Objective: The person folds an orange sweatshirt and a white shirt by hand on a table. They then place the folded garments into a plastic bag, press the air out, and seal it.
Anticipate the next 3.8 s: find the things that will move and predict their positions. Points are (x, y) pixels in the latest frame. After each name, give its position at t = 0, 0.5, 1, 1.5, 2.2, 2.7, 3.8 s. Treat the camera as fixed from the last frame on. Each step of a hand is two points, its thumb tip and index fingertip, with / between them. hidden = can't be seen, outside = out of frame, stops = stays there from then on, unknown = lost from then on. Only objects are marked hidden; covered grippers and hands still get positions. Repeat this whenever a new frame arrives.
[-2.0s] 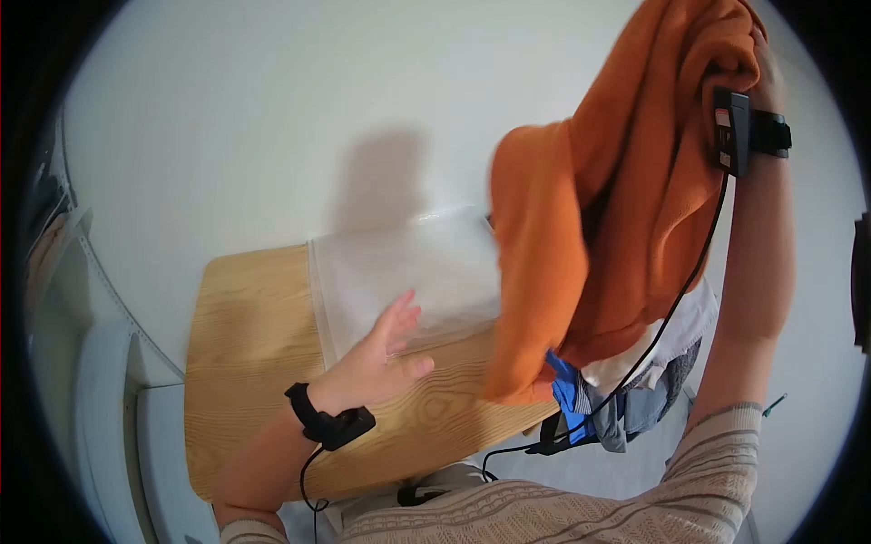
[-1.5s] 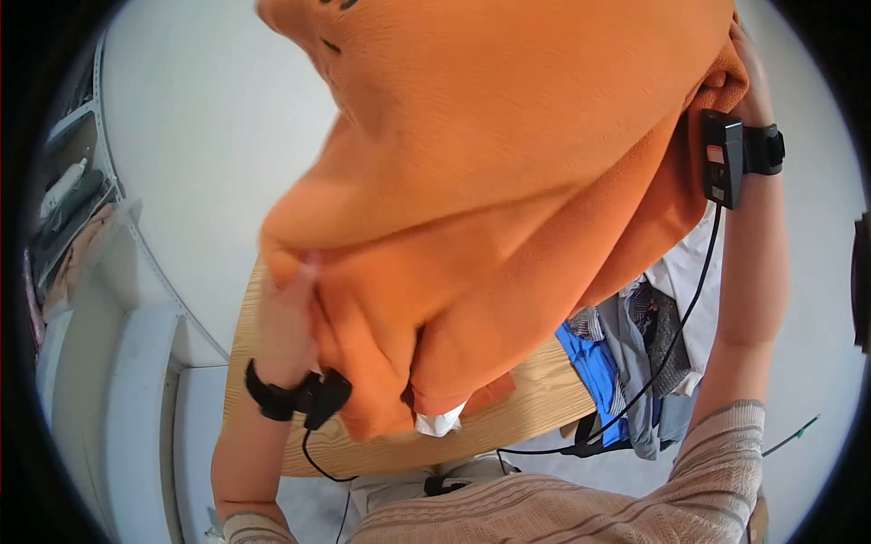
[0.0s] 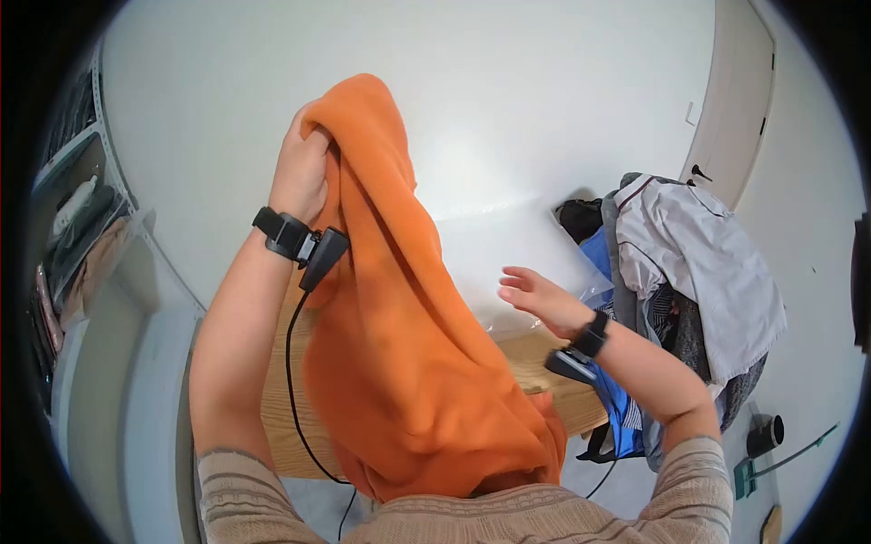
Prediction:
orange sweatshirt with white hem: (408, 326) (403, 333) (470, 319) (466, 370) (454, 346) (434, 349) (424, 316)
left hand: (332, 115)/(342, 103) (307, 128)/(316, 123) (399, 141)/(383, 121) (303, 318)/(300, 305) (303, 260)/(301, 231) (291, 335)/(282, 302) (304, 348)/(292, 337)
right hand: (502, 291)/(506, 270) (429, 286)/(404, 276) (572, 209)/(585, 195) (603, 397)/(603, 386) (614, 371)/(612, 375) (590, 366)/(598, 347) (528, 410)/(525, 372)

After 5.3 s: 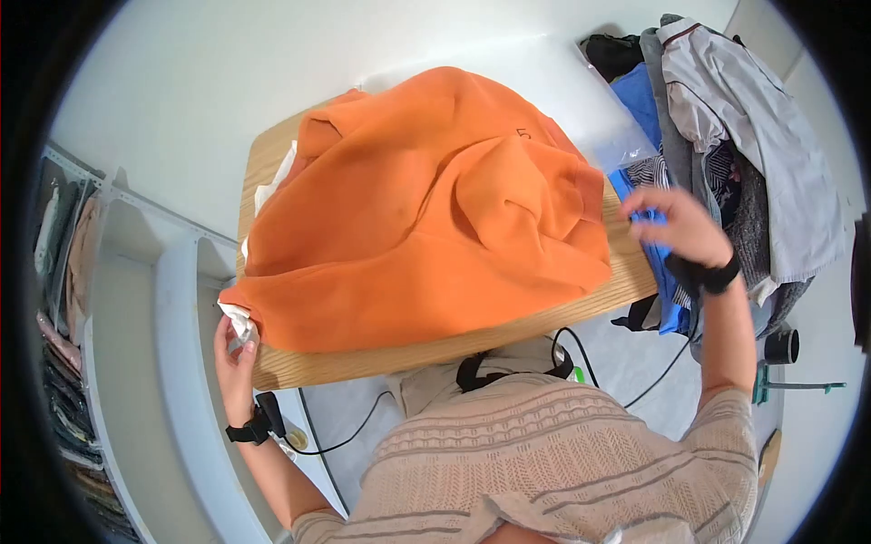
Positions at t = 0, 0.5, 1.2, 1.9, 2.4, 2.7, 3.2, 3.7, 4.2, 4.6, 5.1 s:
orange sweatshirt with white hem: (422, 224) (442, 225) (454, 240) (478, 219) (447, 229) (411, 211) (392, 220) hidden (412, 161) (450, 179) (434, 216)
left hand: (248, 340)/(232, 315) (239, 328)/(223, 306) (481, 212)/(486, 151) (404, 112)/(424, 108) (345, 295)/(323, 208) (316, 362)/(306, 311) unknown
right hand: (632, 233)/(627, 221) (620, 274)/(613, 253) (567, 196)/(568, 195) (625, 262)/(600, 253) (617, 275)/(598, 263) (598, 134)/(581, 135) unknown

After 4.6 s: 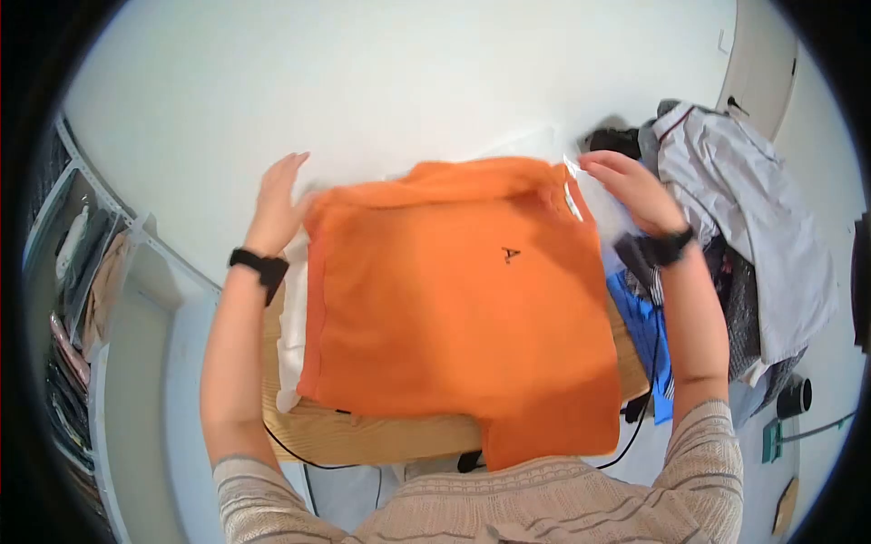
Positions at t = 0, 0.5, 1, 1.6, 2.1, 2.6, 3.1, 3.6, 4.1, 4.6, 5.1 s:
orange sweatshirt with white hem: (456, 299) (442, 326) (451, 323) (467, 323) (479, 345) (473, 337) (454, 182) (404, 251) (331, 368) (434, 341) (446, 344)
left hand: (310, 197)/(304, 158) (310, 411)/(304, 381) (269, 408)/(266, 400) (316, 435)/(319, 406) (309, 461)/(311, 446) (336, 455)/(334, 438) (142, 141)/(145, 142) unknown
right hand: (593, 169)/(584, 164) (617, 388)/(613, 376) (665, 359)/(667, 353) (595, 422)/(595, 411) (692, 380)/(676, 369) (652, 382)/(641, 384) (719, 18)/(691, 16) unknown

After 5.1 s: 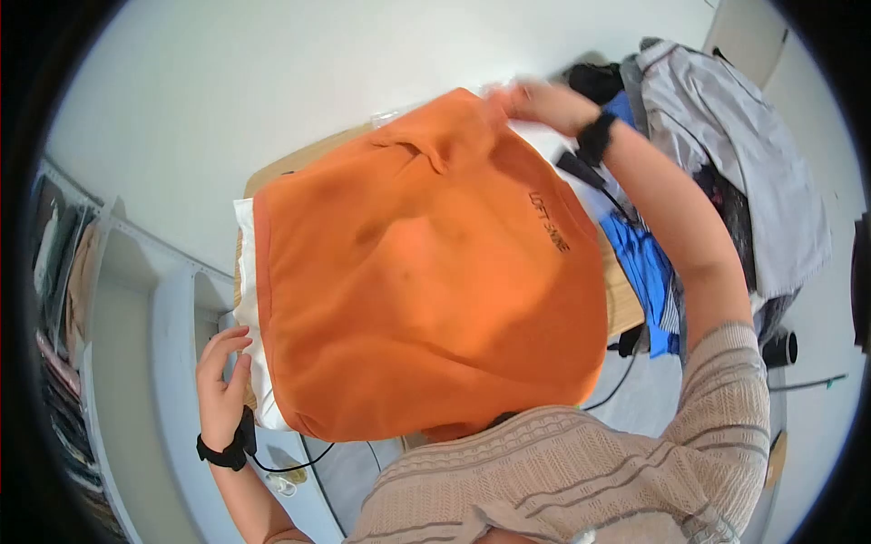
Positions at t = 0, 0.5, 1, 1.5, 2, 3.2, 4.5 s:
orange sweatshirt with white hem: (429, 279) (436, 281) (413, 280) (430, 293) (452, 300) (433, 323) (440, 321)
left hand: (244, 362)/(246, 343) (297, 414)/(298, 395) (480, 283)/(467, 291) (448, 205)/(469, 208) (298, 299)/(302, 260) (328, 462)/(323, 439) (248, 454)/(254, 430)
right hand: (501, 109)/(497, 106) (602, 276)/(595, 259) (528, 368)/(496, 332) (564, 377)/(550, 345) (617, 398)/(605, 387) (632, 372)/(618, 356) (667, 355)/(641, 334)

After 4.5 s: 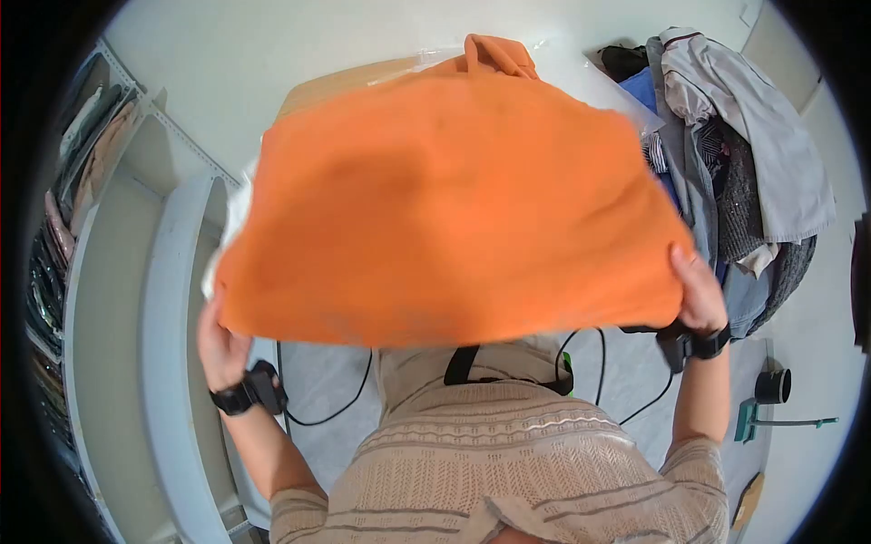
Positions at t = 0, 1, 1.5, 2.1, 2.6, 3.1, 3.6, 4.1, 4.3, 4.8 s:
orange sweatshirt with white hem: (449, 211) (449, 149) (474, 137) (483, 127) (476, 133) (437, 146) (414, 146) (408, 151) (385, 161) (412, 151)
left hand: (215, 291)/(231, 270) (251, 190)/(260, 185) (442, 238)/(454, 213) (415, 129)/(416, 114) (339, 99)/(345, 90) (329, 183)/(338, 175) (276, 197)/(271, 170) (284, 182)/(288, 164) (248, 167)/(266, 154) (297, 264)/(300, 201)
right hand: (677, 245)/(649, 231) (604, 131)/(588, 134) (616, 197)/(591, 190) (564, 202)/(553, 194) (607, 188)/(612, 175) (609, 190)/(616, 175) (612, 190)/(615, 176) (622, 194)/(616, 182) (621, 191)/(615, 181) (617, 193)/(607, 176)

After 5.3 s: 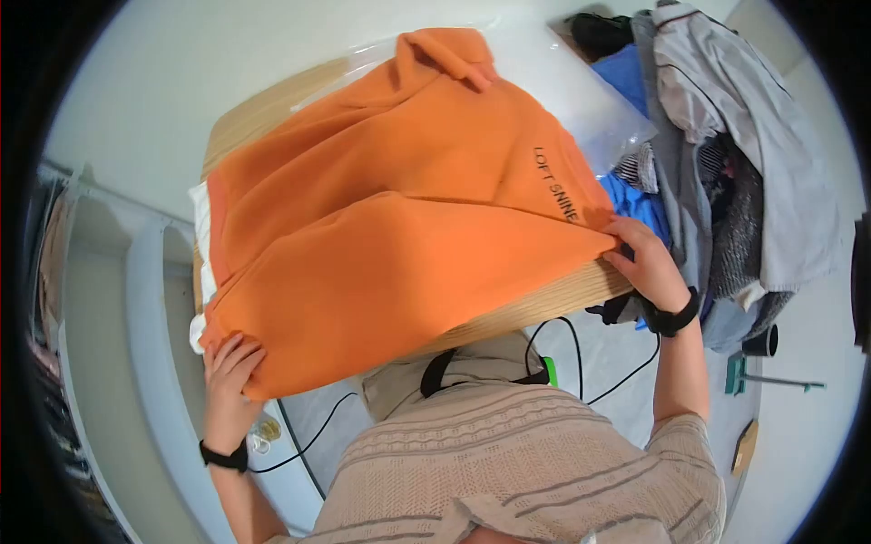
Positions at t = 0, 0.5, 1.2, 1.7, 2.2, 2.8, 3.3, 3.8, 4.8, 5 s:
orange sweatshirt with white hem: (401, 211) (402, 209) (370, 216) (367, 214) (388, 210) (372, 206) (365, 202) (369, 228) (400, 218) (394, 226)
left hand: (265, 388)/(261, 353) (402, 352)/(423, 288) (199, 184)/(206, 168) (234, 175)/(233, 166) (234, 170)/(227, 157) (229, 163)/(223, 163) (208, 152)/(208, 142) (214, 268)/(225, 257) (304, 76)/(315, 3) (282, 168)/(289, 143)
right hand: (618, 255)/(614, 234) (609, 252)/(606, 233) (520, 83)/(523, 64) outside/(492, 9) (455, 57)/(470, 68) (457, 30)/(459, 30) (469, 11)/(469, 14) (538, 164)/(538, 165) (403, 69)/(366, 41) (478, 106)/(440, 95)

